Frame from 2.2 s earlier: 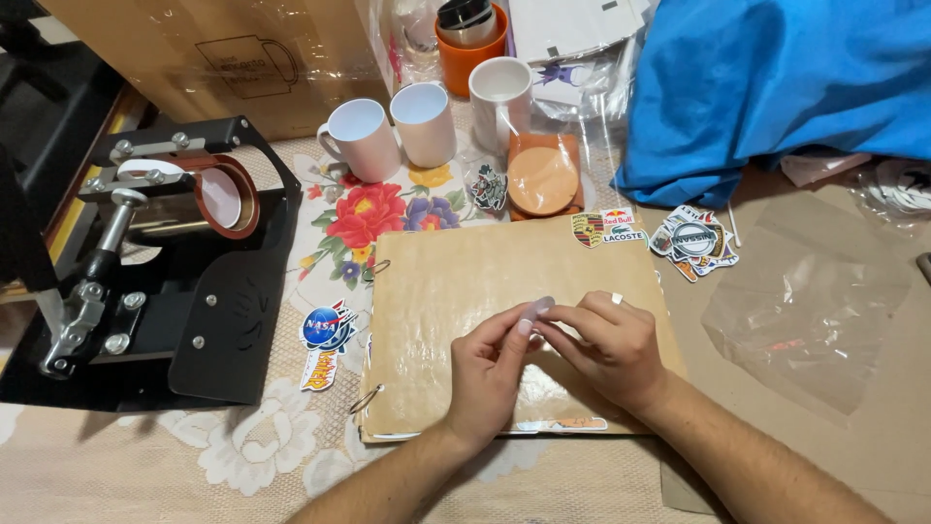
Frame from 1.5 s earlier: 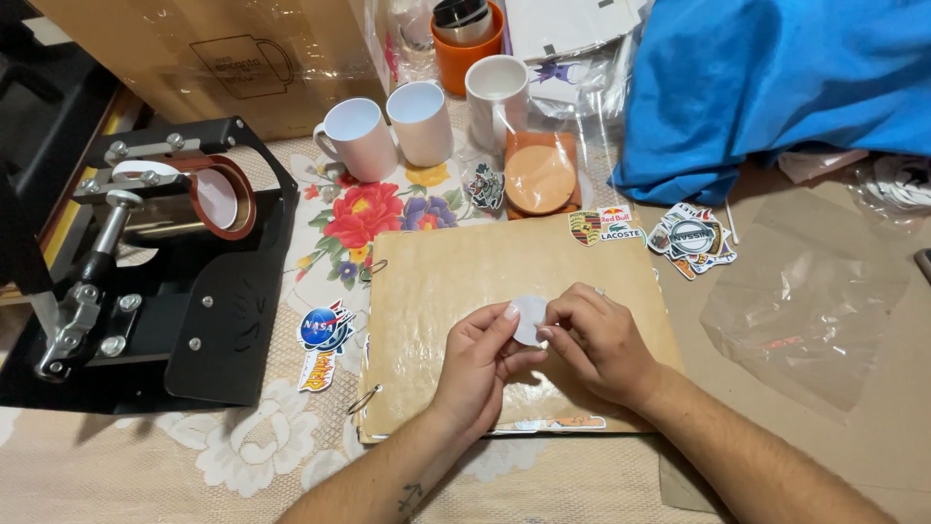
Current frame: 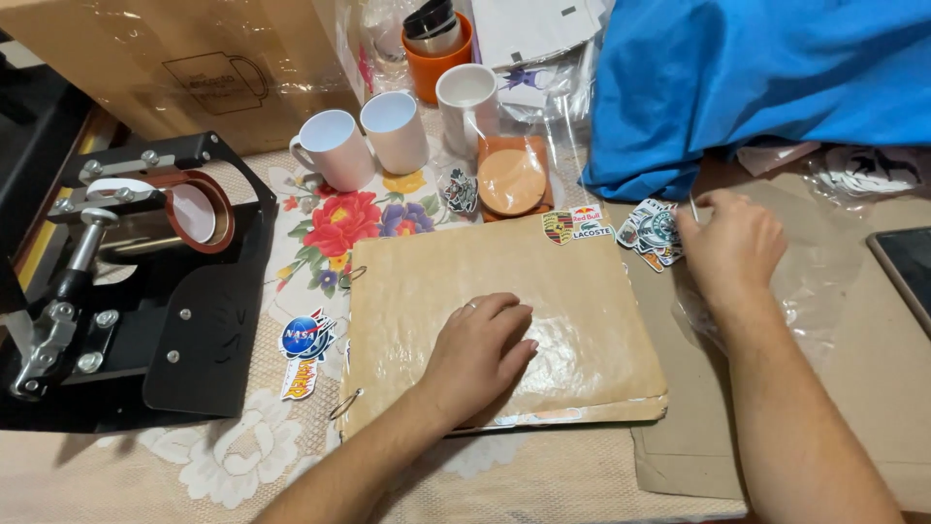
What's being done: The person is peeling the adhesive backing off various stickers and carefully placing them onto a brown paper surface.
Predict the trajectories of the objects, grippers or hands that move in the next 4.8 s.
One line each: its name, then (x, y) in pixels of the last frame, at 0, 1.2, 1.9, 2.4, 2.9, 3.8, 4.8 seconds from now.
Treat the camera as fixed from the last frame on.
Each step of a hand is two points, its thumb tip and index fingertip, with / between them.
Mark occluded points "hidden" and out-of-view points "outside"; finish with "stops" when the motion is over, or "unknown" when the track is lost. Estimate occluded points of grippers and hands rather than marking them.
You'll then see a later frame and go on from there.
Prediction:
Porsche crest sticker: (557, 227) hidden (521, 289) (520, 302) (524, 295) hidden (715, 234)
Lacoste crocodile sticker: (592, 230) (592, 230) (592, 230) (592, 230) (592, 230) (592, 230) (617, 233)
left hand: (533, 345)/(531, 318) (547, 208)/(543, 217) (517, 297)/(524, 284) (519, 301)/(529, 291) (510, 297)/(526, 294) (565, 300)/(557, 305) (587, 241)/(587, 242)
right hand: (678, 210)/(698, 205) (573, 282)/(588, 240) (536, 299)/(535, 301) (536, 299)/(533, 297) (535, 295)/(541, 296) (792, 156)/(791, 172) (620, 269)/(610, 250)

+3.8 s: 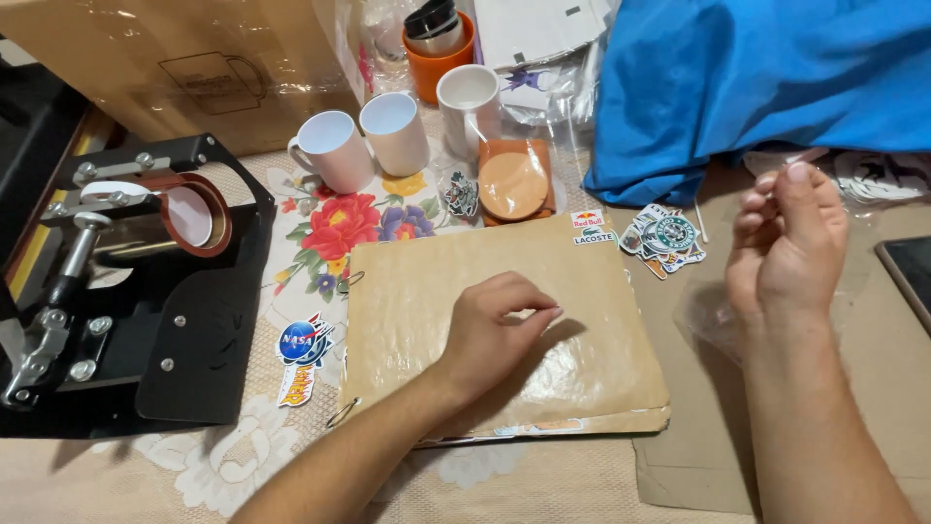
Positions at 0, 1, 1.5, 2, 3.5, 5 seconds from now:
Lacoste crocodile sticker: (594, 236) (613, 238) (618, 242) (567, 247) (524, 291) (537, 298)
left hand: (561, 309)/(553, 314) (585, 246)/(585, 247) (593, 243)/(594, 242) (566, 259)/(562, 245) (523, 286)/(530, 279) (542, 299)/(542, 284)
right hand: (793, 164)/(792, 180) (617, 275)/(608, 256) (618, 282)/(610, 275) (614, 240)/(607, 226) (544, 292)/(542, 289) (547, 292)/(546, 292)

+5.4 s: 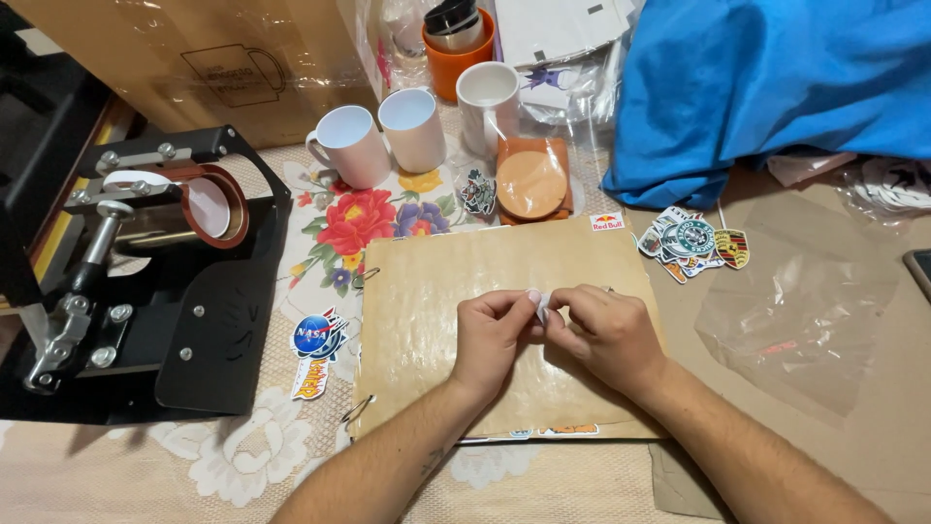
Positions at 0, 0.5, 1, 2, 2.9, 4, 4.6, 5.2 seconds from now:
Lacoste crocodile sticker: (541, 306) (535, 297) (542, 307) (538, 304) (542, 293) (417, 205) stops
Red Bull sticker: (607, 221) (607, 221) (607, 221) (607, 221) (607, 221) hidden hidden (620, 205)
left hand: (539, 295)/(545, 299) (528, 286)/(537, 287) (539, 294)/(546, 293) (532, 289)/(541, 290) (548, 301)/(538, 282) (606, 273)/(609, 253) (625, 240)/(626, 237) (618, 214)/(628, 193)
right hand: (551, 307)/(551, 309) (554, 304)/(547, 297) (552, 305)/(553, 306) (549, 310)/(549, 308) (654, 224)/(655, 238) (614, 283)/(624, 281) (600, 288)/(618, 303) (606, 288)/(621, 273)

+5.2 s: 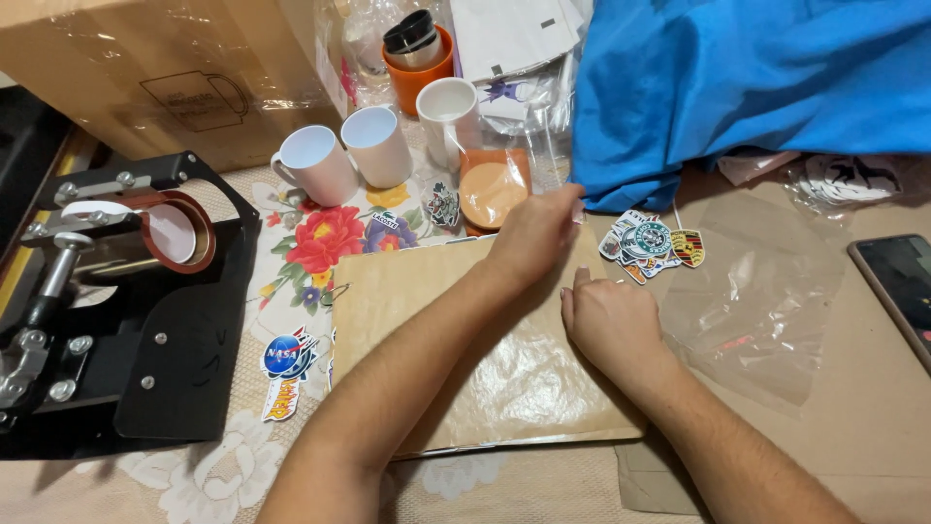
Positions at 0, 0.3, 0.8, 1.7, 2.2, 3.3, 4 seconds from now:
Red Bull sticker: (577, 211) (511, 278) (495, 306) (498, 309) (499, 312) (504, 302) (509, 319)
left hand: (576, 220)/(584, 200) (507, 292)/(505, 261) (503, 311)/(506, 300) (488, 303)/(495, 297) (497, 313)/(490, 308) (492, 309)/(495, 297) (492, 320)/(498, 323)
right hand: (570, 293)/(586, 278) (555, 273)/(554, 262) (522, 314)/(508, 312) (524, 297)/(528, 289) (515, 320)/(513, 316) (512, 321)/(510, 331) (512, 331)/(537, 346)

